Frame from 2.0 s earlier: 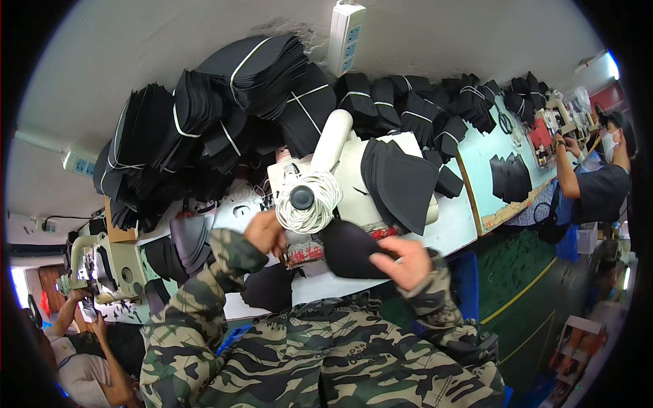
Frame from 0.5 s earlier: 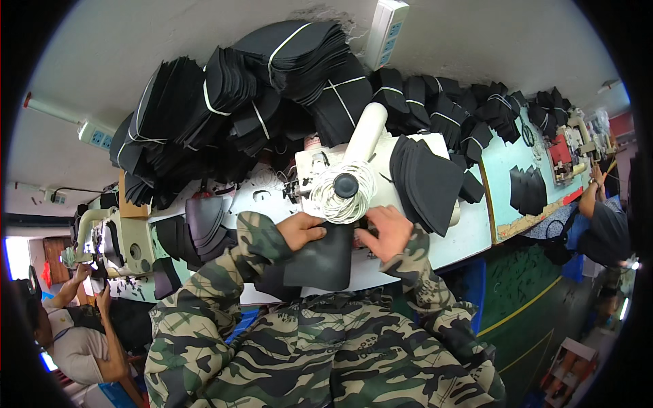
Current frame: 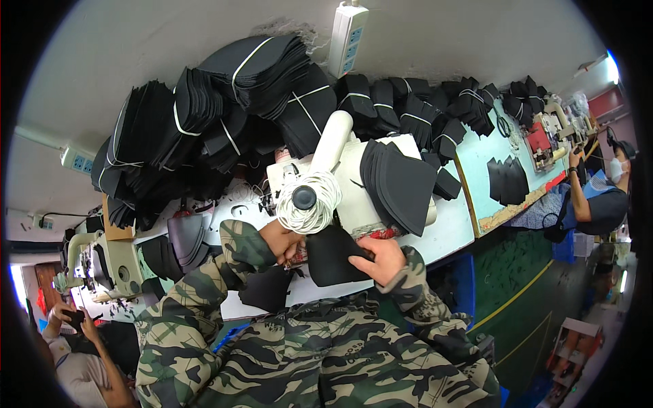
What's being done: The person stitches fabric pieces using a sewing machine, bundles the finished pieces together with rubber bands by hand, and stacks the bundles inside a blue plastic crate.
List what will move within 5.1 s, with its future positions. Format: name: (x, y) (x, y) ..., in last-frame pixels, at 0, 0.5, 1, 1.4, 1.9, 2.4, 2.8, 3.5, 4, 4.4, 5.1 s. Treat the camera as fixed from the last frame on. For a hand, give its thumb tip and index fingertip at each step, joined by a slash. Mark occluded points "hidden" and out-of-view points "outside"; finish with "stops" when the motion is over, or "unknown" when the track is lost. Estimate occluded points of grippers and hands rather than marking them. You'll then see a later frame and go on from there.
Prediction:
curved black fabric piece: (336, 254) (406, 187) (406, 187) (406, 187) (406, 187) hidden hidden hidden hidden hidden hidden
curved black fabric piece: (266, 289) (278, 288) (288, 280) (280, 271) (326, 257) (412, 185) (406, 186) (406, 186) (406, 186) (406, 186) hidden
curved black fabric piece: hidden hidden hidden hidden (275, 287) (275, 287) (280, 287) (283, 298) (282, 271) (320, 257) (409, 183)
left hand: (299, 231)/(305, 231) (272, 289)/(267, 273) (292, 264)/(292, 262) (287, 244)/(287, 248) (306, 233)/(311, 224) (268, 282)/(265, 270) (267, 284)/(265, 274) (290, 287)/(293, 286) (286, 252)/(288, 251) (312, 234)/(318, 222) (271, 278)/(267, 266)
right hand: (355, 258)/(361, 248) (355, 255)/(359, 243) (313, 269)/(317, 270) (336, 242)/(338, 235) (346, 245)/(353, 236) (407, 221)/(407, 210) (321, 232)/(324, 223) (380, 224)/(375, 217) (357, 259)/(359, 251) (333, 235)/(339, 217) (418, 217)/(421, 208)

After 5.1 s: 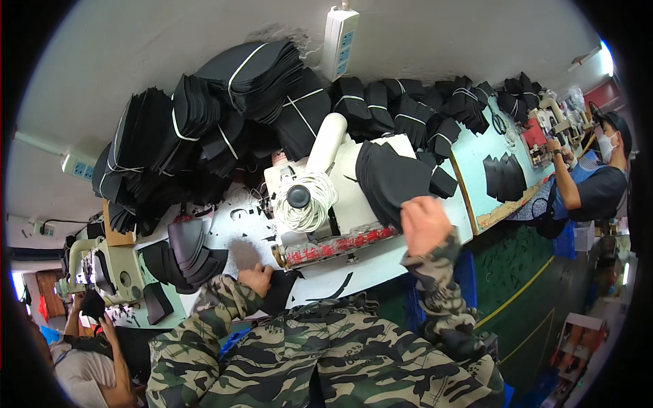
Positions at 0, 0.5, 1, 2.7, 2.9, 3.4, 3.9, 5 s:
curved black fabric piece: (276, 291) (271, 289) (284, 285) (395, 187) (395, 187) (395, 187) (395, 187) hidden
curved black fabric piece: hidden hidden hidden (277, 292) (282, 282) (281, 275) (323, 258) (398, 190)
curved black fabric piece: hidden hidden hidden hidden hidden hidden (266, 294) (290, 279)
left hand: (269, 283)/(265, 271) (255, 280)/(258, 272) (289, 262)/(292, 268) (276, 298)/(271, 291) (290, 268)/(288, 268) (294, 245)/(293, 253) (301, 238)/(306, 235) (291, 266)/(292, 268)
right hand: (410, 215)/(412, 206) (284, 210)/(296, 177) (306, 264)/(312, 266) (320, 288)/(321, 272) (315, 269)/(314, 270) (333, 243)/(335, 235) (344, 253)/(349, 244) (312, 269)/(315, 268)

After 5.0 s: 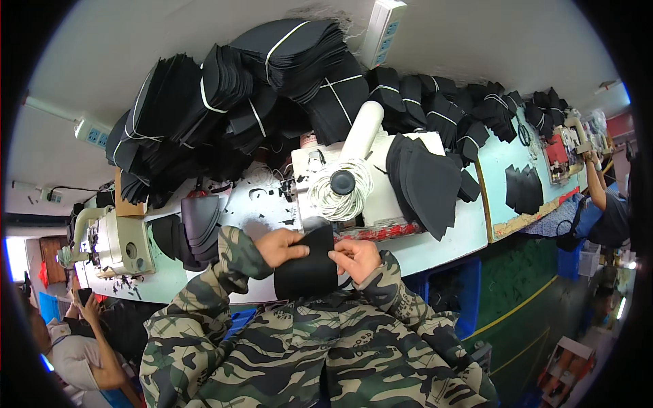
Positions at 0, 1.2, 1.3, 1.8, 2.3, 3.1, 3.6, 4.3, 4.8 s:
stack of matte black fabric pieces: (421, 184) (421, 184) (421, 184) (422, 177) (436, 147) (467, 208) (457, 239) stops
stack of glossy black fabric pieces: (191, 233) (191, 233) (191, 233) (191, 233) (191, 233) (191, 233) (195, 239) (202, 241) (246, 264)
curved black fabric piece: (306, 266) (339, 250) (343, 250) (431, 178) hidden hidden hidden hidden hidden
left hand: (308, 253)/(308, 255) (324, 225)/(331, 216) (323, 225)/(324, 224) (390, 244)/(382, 215) (421, 187)/(392, 150) (385, 245)/(372, 206) (197, 261)/(184, 259) (220, 261)/(194, 250) (276, 292)/(249, 277)
right hand: (329, 258)/(331, 257) (356, 234)/(362, 223) (360, 244)/(367, 234) (408, 218)/(427, 183) (438, 181)/(451, 153) (466, 213)/(468, 202) (460, 240)/(469, 233) (221, 234)/(228, 215) (260, 278)/(262, 257)

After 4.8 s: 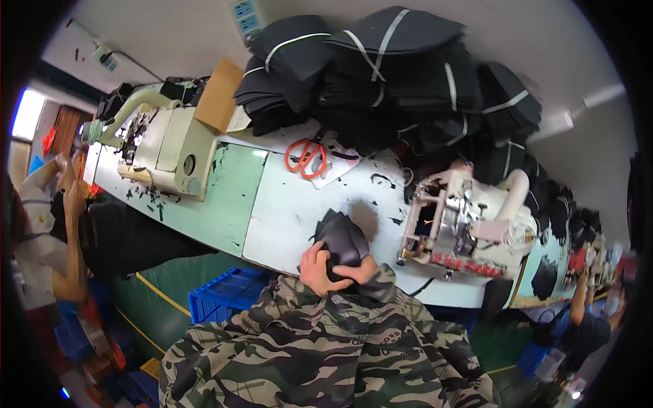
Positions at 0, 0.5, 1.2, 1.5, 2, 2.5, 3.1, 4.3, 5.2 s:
stack of glossy black fabric pieces: (342, 243) (359, 256) (366, 258) (356, 253) (361, 258) (386, 247) (451, 270) stops
curved black fabric piece: hidden hidden hidden hidden hidden hidden hidden (372, 234) (405, 263)
thin black scrap strip: (420, 289) (420, 289) (420, 289) (420, 289) (420, 289) (440, 298) hidden hidden hidden
left hand: (347, 279)/(328, 255) (334, 264)/(334, 228) (341, 256)/(347, 230) (331, 258)/(338, 217) (337, 255)/(343, 217) (370, 245)/(362, 226) (461, 187)/(456, 175) (371, 225)/(372, 212) (420, 240)/(411, 243)
right hand: (342, 262)/(346, 240) (358, 267)/(365, 243) (366, 255)/(382, 235) (350, 262)/(357, 243) (352, 260)/(375, 230) (399, 300)/(412, 285) (431, 242)/(436, 226) (449, 246)/(451, 246) (446, 260)/(448, 257)

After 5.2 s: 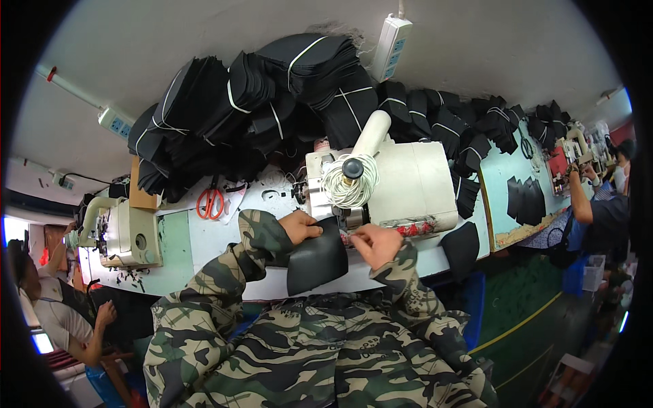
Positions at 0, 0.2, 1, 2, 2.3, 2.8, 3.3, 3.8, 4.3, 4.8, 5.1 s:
curved black fabric piece: (316, 258) (315, 255) (390, 225) (427, 192) (427, 192) (427, 192) hidden hidden hidden hidden hidden
curved black fabric piece: hidden hidden (284, 244) (314, 265) (310, 253) (353, 245) (430, 192) (430, 192) (430, 192) (430, 192) hidden
curved black fabric piece: hidden hidden hidden hidden hidden (289, 253) (287, 244) (313, 263) (340, 245) (381, 238) (431, 194)
left hand: (321, 232)/(317, 237) (324, 230)/(320, 236) (297, 200)/(291, 195) (321, 243)/(319, 246) (320, 226)/(319, 230) (331, 221)/(335, 222) (283, 240)/(277, 226) (316, 243)/(317, 246) (337, 223)/(344, 219) (304, 197)/(307, 204) (283, 243)/(277, 227)
right hand: (351, 240)/(356, 236) (364, 233)/(369, 223) (420, 234)/(424, 223) (338, 254)/(342, 252) (363, 236)/(366, 226) (370, 242)/(374, 234) (408, 226)/(412, 216) (339, 252)/(347, 255) (363, 227)/(367, 213) (406, 243)/(409, 234) (412, 228)/(417, 217)

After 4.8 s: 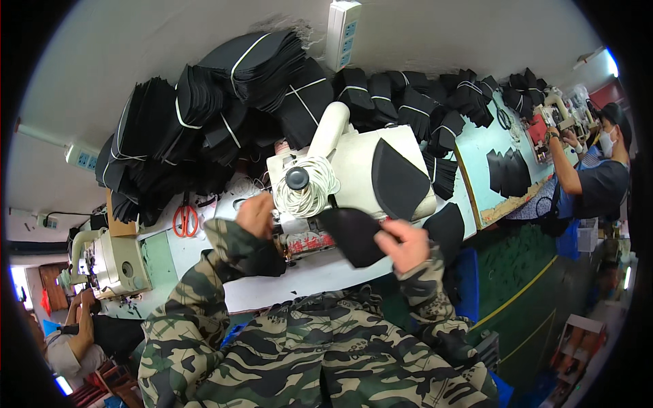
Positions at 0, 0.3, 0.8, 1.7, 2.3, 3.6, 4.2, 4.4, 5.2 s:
curved black fabric piece: (354, 235) (401, 181) (401, 181) (401, 181) hidden hidden hidden hidden hidden
curved black fabric piece: (264, 260) (266, 252) (286, 268) (329, 247) (401, 182) (401, 182) hidden hidden hidden
curved black fabric piece: hidden hidden hidden (262, 261) (267, 251) (316, 247) (413, 174) (403, 183) (403, 183)
left hand: (271, 202)/(276, 209) (261, 250)/(253, 235) (291, 245)/(293, 248) (302, 219)/(305, 220) (259, 249)/(254, 241) (298, 225)/(304, 217) (256, 248)/(254, 235) (260, 256)/(255, 243) (284, 241)/(287, 246)
right hand: (381, 236)/(382, 227) (385, 219)/(389, 207) (310, 263)/(320, 264) (348, 246)/(350, 237) (347, 229)/(356, 206) (332, 232)/(335, 220) (410, 211)/(411, 200) (336, 259)/(339, 245) (321, 248)/(322, 244)

